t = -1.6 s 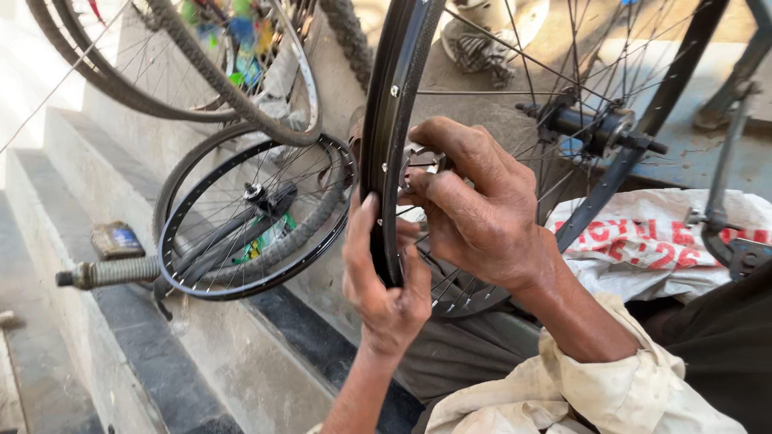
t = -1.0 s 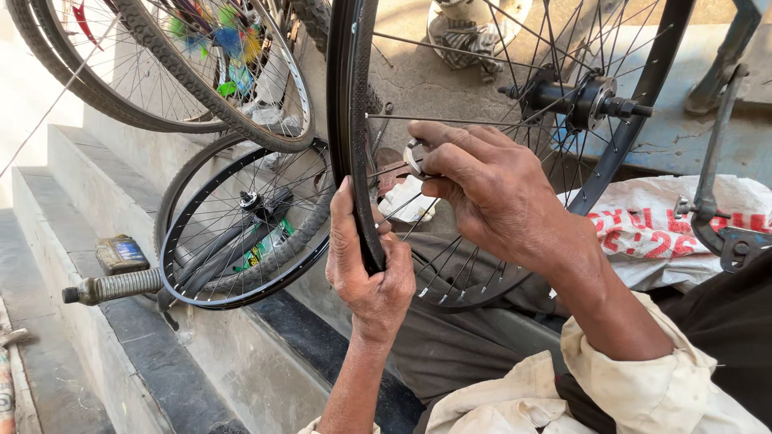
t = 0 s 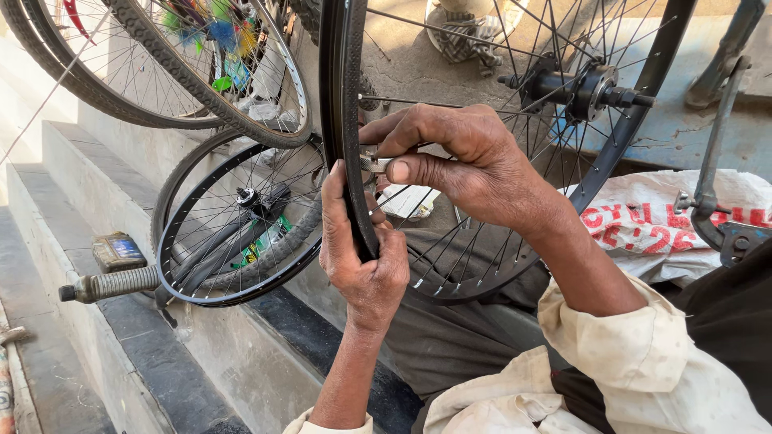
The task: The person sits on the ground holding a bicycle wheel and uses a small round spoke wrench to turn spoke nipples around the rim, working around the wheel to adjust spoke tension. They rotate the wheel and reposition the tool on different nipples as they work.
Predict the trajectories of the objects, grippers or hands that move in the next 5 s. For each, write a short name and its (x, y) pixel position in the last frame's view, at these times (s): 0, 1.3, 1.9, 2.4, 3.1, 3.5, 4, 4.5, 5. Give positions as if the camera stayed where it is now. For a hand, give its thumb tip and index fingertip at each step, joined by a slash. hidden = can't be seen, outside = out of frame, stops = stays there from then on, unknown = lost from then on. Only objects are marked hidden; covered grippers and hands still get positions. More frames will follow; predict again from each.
round silver spoke wrench: (375, 165) (381, 152) (373, 160) (375, 165) (375, 174) (366, 166) (368, 195) (372, 187) (375, 186)
left hand: (383, 226)/(332, 168) (385, 224)/(333, 163) (383, 225)/(333, 167) (384, 226)/(333, 167) (381, 232)/(332, 175) (377, 229)/(330, 176) (382, 236)/(333, 190) (379, 248)/(327, 210) (378, 250)/(329, 210)
right hand: (390, 177)/(391, 160) (376, 175)/(373, 123) (376, 197)/(379, 170) (372, 194)/(355, 135) (361, 188)/(343, 134) (372, 194)/(360, 147) (362, 204)/(346, 153) (379, 220)/(353, 152) (379, 210)/(358, 156)

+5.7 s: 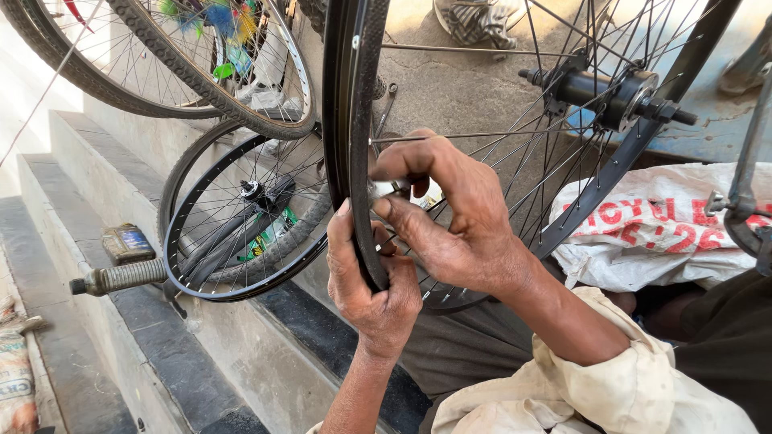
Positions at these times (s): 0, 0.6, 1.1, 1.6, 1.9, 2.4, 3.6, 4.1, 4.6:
black spoked bicycle wheel without tire: (577, 88) (580, 87) (598, 84) (570, 101) (574, 83) (584, 67) (531, 132) (545, 125) (544, 112)
round silver spoke wrench: (386, 188) (406, 156) (424, 125) (450, 131) hidden hidden (452, 53) (425, 137) (364, 168)
left hand: (390, 251)/(346, 203) (418, 222)/(375, 150) (420, 208)/(370, 131) (434, 221)/(379, 153) (435, 215)/(379, 146) (458, 191)/(413, 102) (423, 221)/(360, 152) (385, 219)/(346, 159) (370, 227)/(325, 179)
right hand: (386, 207)/(379, 166) (399, 158)/(360, 109) (395, 171)/(400, 90) (428, 166)/(440, 117) (438, 164)/(444, 132) (426, 134)/(404, 87) (464, 42)/(450, 22) (434, 164)/(432, 148) (388, 193)/(379, 167)

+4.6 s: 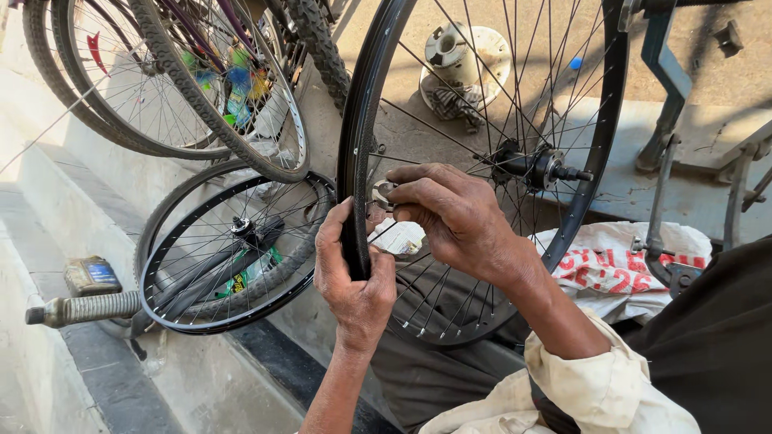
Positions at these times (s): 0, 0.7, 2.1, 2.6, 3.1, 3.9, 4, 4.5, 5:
black spoked bicycle wheel without tire: (513, 164) (509, 164) (516, 169) (526, 170) (532, 184) (547, 206) (550, 203) (533, 177) (531, 171)
round silver spoke wrench: (382, 193) (370, 198) (377, 200) (374, 196) (385, 201) (385, 192) (386, 193) (390, 195) (382, 210)
right hand: (398, 214)/(395, 193) (382, 203)/(378, 186) (371, 217)/(369, 165) (376, 224)/(384, 191) (389, 221)/(391, 187) (399, 202)/(409, 192) (397, 197)/(402, 184) (391, 217)/(384, 166) (384, 216)/(375, 167)

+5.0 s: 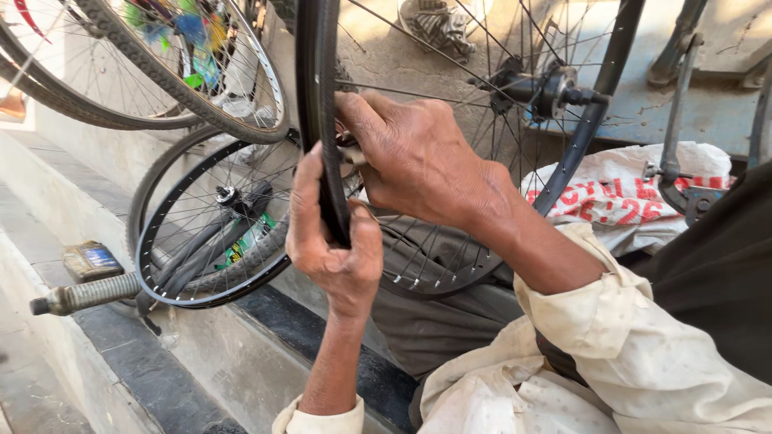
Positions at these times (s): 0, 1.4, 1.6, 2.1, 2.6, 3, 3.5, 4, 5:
black spoked bicycle wheel without tire: (519, 87) (524, 73) (518, 74) (509, 90) (526, 84) (504, 84) (498, 82) (495, 83) (489, 84)
round silver spoke wrench: (351, 154) (355, 162) (361, 140) (357, 130) (387, 25) (374, 104) (337, 121) (328, 125) (330, 121)
left hand: (351, 211)/(313, 154) (357, 194)/(319, 144) (359, 199)/(321, 145) (357, 190)/(314, 127) (361, 191)/(313, 118) (345, 195)/(304, 123) (338, 195)/(294, 130) (334, 197)/(295, 132) (327, 199)/(283, 143)
right hand: (355, 162)/(335, 104) (357, 170)/(346, 111) (357, 171)/(332, 110) (348, 141)/(346, 101) (406, 44)/(406, 20) (389, 130)/(384, 111) (351, 130)/(336, 110) (344, 154)/(339, 136) (345, 127)/(345, 114)

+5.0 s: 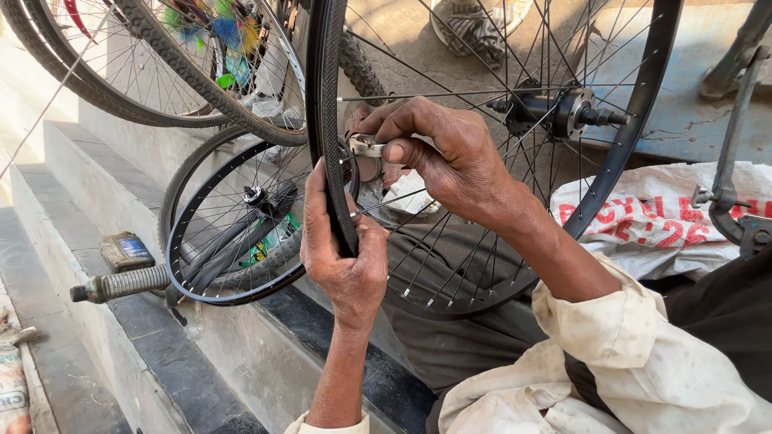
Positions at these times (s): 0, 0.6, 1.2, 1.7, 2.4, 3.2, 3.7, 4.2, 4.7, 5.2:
black spoked bicycle wheel without tire: (533, 110) (530, 108) (527, 103) (524, 98) (517, 101) (554, 144) (559, 133) (547, 135) (580, 121) (588, 92)
round silver spoke wrench: (365, 147) (359, 157) (377, 159) (360, 161) (400, 113) (416, 117) (431, 108) (403, 132) (433, 86) (417, 140)
left hand: (357, 220)/(316, 166) (363, 230)/(318, 175) (366, 250)/(314, 207) (368, 243)/(323, 197) (387, 194)/(342, 115) (410, 187)/(355, 104) (416, 186)/(366, 104) (397, 202)/(357, 132) (414, 225)/(376, 173) (395, 203)/(361, 136)
right hand: (381, 153)/(381, 139) (377, 165)/(377, 149) (391, 179)/(396, 160) (379, 175)/(381, 159) (412, 118)/(411, 103) (401, 149)/(413, 97) (396, 127)/(377, 82) (392, 173)/(403, 145) (431, 129)/(450, 108) (433, 169)/(439, 148)

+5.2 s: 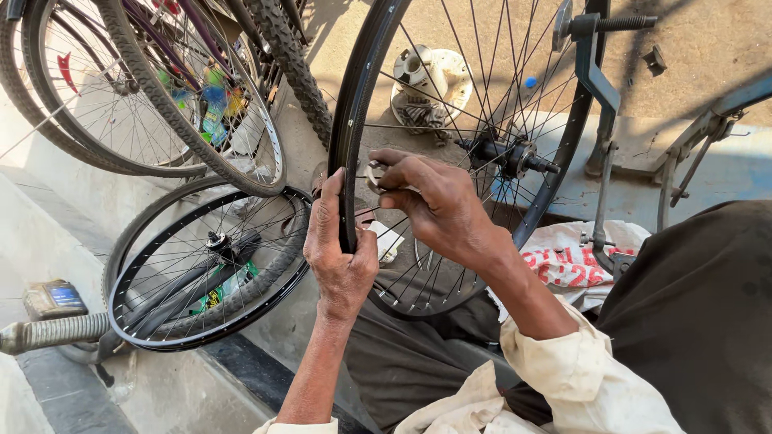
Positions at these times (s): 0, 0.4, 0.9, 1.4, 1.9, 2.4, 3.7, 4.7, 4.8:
left hand: (357, 227)/(335, 170) (357, 225)/(333, 168) (355, 227)/(333, 170) (356, 214)/(332, 165) (359, 226)/(333, 174) (356, 234)/(328, 178) (355, 232)/(333, 178) (355, 237)/(330, 185) (356, 241)/(332, 186)
right hand: (386, 199)/(391, 182) (368, 195)/(379, 179) (364, 198)/(367, 154) (364, 193)/(371, 164) (364, 189)/(380, 124) (366, 203)/(374, 137) (362, 201)/(366, 171) (361, 213)/(368, 186) (359, 209)/(363, 168)

